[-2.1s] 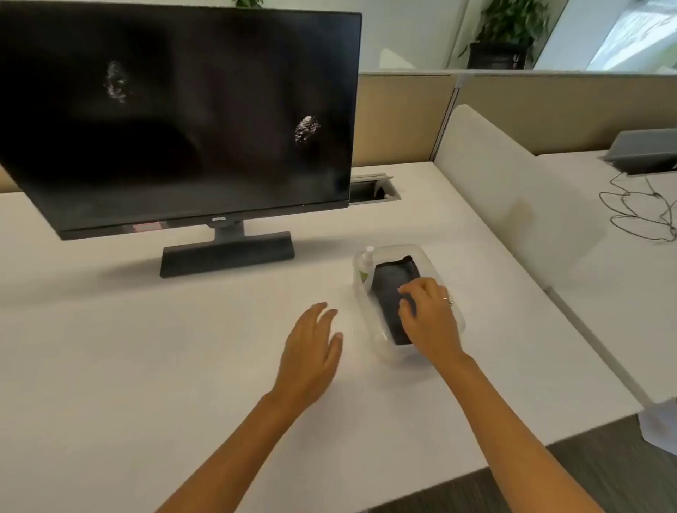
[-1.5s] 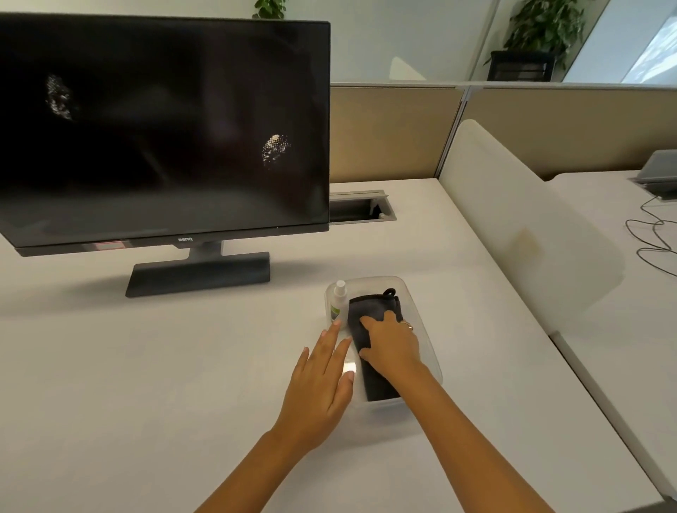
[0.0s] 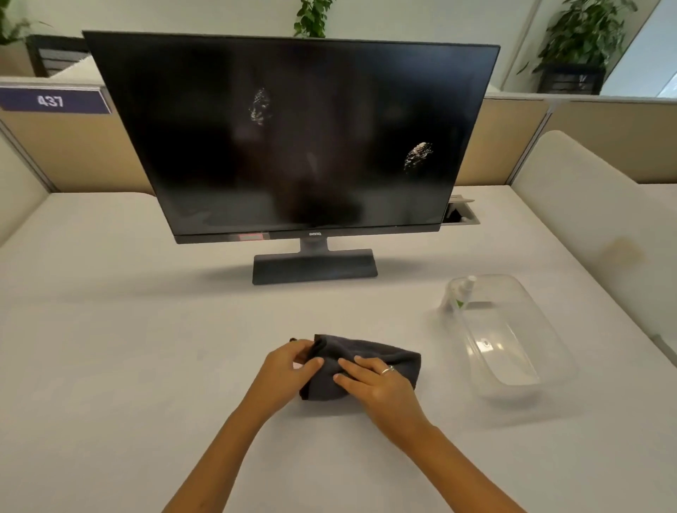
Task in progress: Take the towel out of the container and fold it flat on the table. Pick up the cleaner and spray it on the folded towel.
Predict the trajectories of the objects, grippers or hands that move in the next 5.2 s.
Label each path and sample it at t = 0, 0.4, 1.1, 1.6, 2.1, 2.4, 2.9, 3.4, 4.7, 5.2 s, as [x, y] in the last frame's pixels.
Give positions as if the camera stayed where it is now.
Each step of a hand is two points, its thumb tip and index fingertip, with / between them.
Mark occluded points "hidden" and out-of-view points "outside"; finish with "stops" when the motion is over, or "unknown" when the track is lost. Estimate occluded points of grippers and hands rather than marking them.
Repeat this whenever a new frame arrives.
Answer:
dark gray towel: [360, 362] [344, 369] [357, 350] [340, 311] [326, 382] [324, 380] [320, 381] [331, 382] stops
small white spray bottle with green label: [463, 293] [463, 293] [463, 293] [463, 293] [463, 293] [463, 293] [463, 293] [463, 293] [434, 271] [362, 336]
left hand: [319, 360]/[322, 350] [312, 356]/[307, 341] [316, 325]/[320, 325] [285, 294]/[289, 291] [280, 319]/[283, 319] [275, 328]/[278, 312] [305, 378]/[285, 342] [316, 365]/[302, 333] [333, 365]/[320, 334] [329, 373]/[317, 340]
right hand: [352, 405]/[334, 385] [363, 366]/[356, 352] [381, 332]/[371, 325] [384, 284]/[377, 275] [356, 316]/[346, 313] [355, 318]/[349, 311] [326, 363]/[345, 329] [367, 335]/[374, 316] [451, 241]/[444, 236] [367, 303]/[363, 297]

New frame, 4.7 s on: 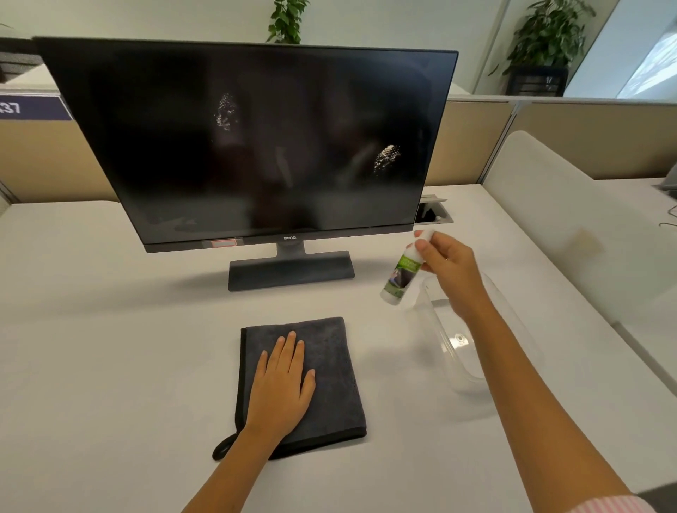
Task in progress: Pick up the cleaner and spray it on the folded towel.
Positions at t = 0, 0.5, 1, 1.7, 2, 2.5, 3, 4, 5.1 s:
small white spray bottle with green label: [405, 270] [335, 338] [337, 357] [335, 366] [338, 362] [341, 371] [346, 374] [308, 358] [351, 348]
left hand: [311, 367]/[298, 337] [307, 376]/[295, 344] [297, 389]/[286, 357] [297, 399]/[287, 371] [296, 396]/[287, 369] [296, 395]/[287, 366] [295, 394]/[285, 364] [280, 402]/[267, 371] [280, 402]/[267, 369]
right hand: [420, 241]/[413, 235] [342, 304]/[338, 298] [345, 319]/[334, 313] [344, 332]/[335, 329] [338, 330]/[339, 320] [340, 340]/[337, 339] [330, 361]/[341, 336] [313, 365]/[294, 329] [346, 356]/[344, 319]

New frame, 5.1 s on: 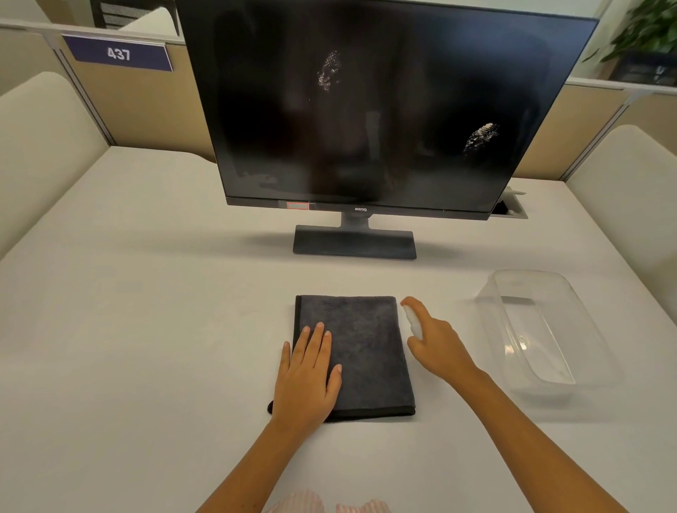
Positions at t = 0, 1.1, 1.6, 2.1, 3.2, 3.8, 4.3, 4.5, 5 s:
small white spray bottle with green label: [415, 326] [395, 323] [408, 332] [383, 308] [440, 317] [454, 302] [447, 292] [443, 293] [441, 289]
right hand: [404, 334]/[406, 298] [388, 330]/[387, 295] [398, 339]/[400, 302] [375, 316]/[374, 279] [424, 313]/[436, 308] [452, 286]/[460, 277] [462, 290]/[452, 282] [456, 285]/[447, 279] [442, 280]/[441, 258]

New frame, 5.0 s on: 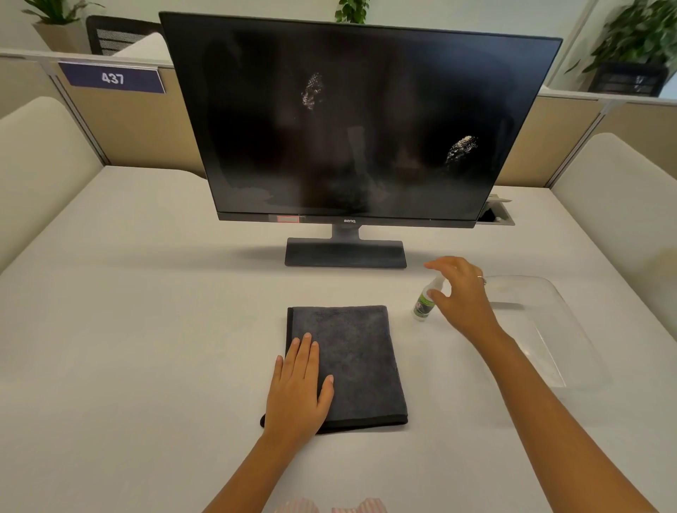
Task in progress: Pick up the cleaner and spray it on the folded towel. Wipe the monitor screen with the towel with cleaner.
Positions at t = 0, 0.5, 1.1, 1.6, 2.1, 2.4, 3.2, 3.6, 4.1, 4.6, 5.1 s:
dark gray towel: [343, 366] [343, 366] [345, 365] [337, 352] [265, 214] [247, 118] [245, 93] [263, 139] [229, 86] [236, 124] [223, 100]
left hand: [328, 374]/[312, 340] [328, 374]/[313, 340] [329, 372]/[311, 337] [311, 357]/[301, 322] [206, 191]/[196, 160] [155, 44]/outside [168, 53]/[172, 6] [160, 24]/[172, 3] outside/[173, 16] outside/[177, 18] outside/[173, 20]
right hand: [429, 288]/[428, 266] [383, 340]/[388, 321] [379, 331]/[382, 327] [352, 297]/[357, 294] [307, 175]/[311, 172] [273, 82]/[286, 75] [215, 92]/[237, 40] [244, 141]/[240, 94] [196, 82]/[191, 27] [207, 119]/[195, 66] [190, 96]/[177, 38]

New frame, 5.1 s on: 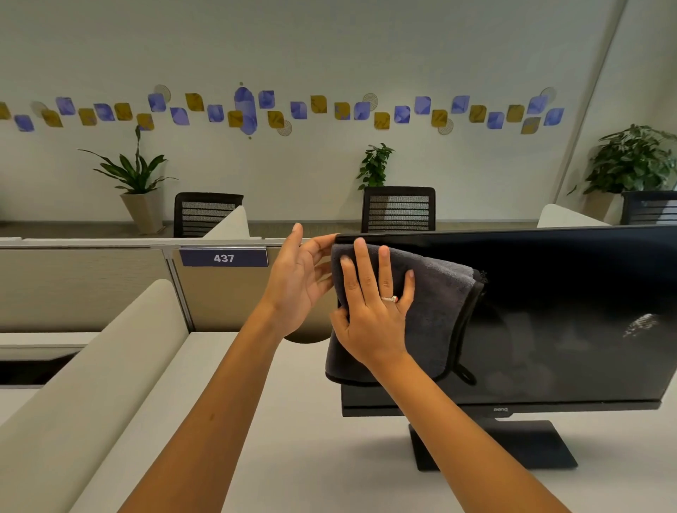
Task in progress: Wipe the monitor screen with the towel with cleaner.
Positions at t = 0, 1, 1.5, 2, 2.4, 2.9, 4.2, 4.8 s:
dark gray towel: [408, 314] [525, 304] [509, 300] [501, 298] [594, 299] [675, 299] outside [627, 359]
left hand: [301, 228]/[346, 238] [394, 260]/[377, 219] [391, 265]/[376, 223] [399, 257]/[380, 221] [474, 255]/[431, 214] [532, 252]/[485, 220] [501, 257]/[480, 229] [497, 260]/[485, 228]
right hand: [346, 298]/[349, 253] [472, 281]/[483, 237] [441, 278]/[449, 234] [443, 280]/[444, 237] [531, 276]/[546, 232] [617, 273]/[644, 230] [661, 302]/outside [555, 342]/[563, 303]

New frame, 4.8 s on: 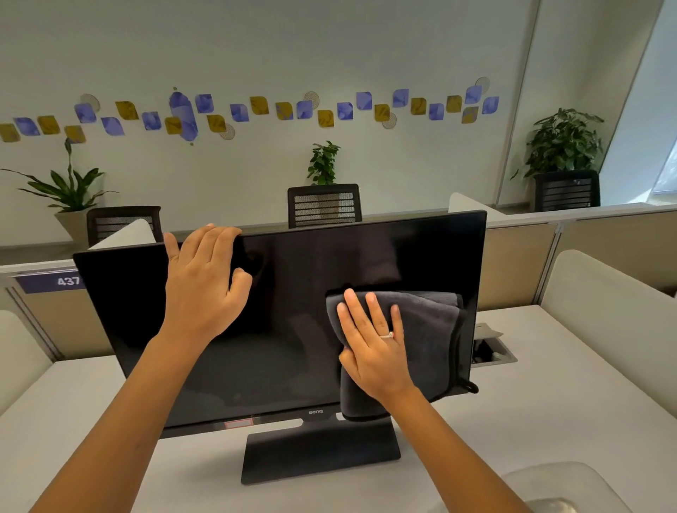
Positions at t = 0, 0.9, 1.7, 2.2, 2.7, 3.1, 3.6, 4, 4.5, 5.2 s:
dark gray towel: [402, 351] [414, 312] [457, 295] [412, 342] [456, 327] [366, 310] [336, 381] [356, 338] [227, 348] [257, 348]
left hand: [236, 268]/[235, 235] [234, 272]/[235, 234] [223, 272]/[233, 233] [162, 264]/[192, 231] [134, 277]/[158, 239] [135, 282]/[156, 240] [127, 282]/[152, 238] [90, 290]/[116, 245] [77, 288]/[110, 244] [84, 326]/[88, 290]
right hand: [348, 340]/[342, 301] [357, 294]/[360, 253] [409, 261]/[423, 225] [352, 326]/[363, 285] [421, 290]/[435, 257] [313, 282]/[324, 246] [289, 365]/[294, 327] [333, 302]/[345, 267] [186, 326]/[184, 288] [240, 311]/[249, 277]

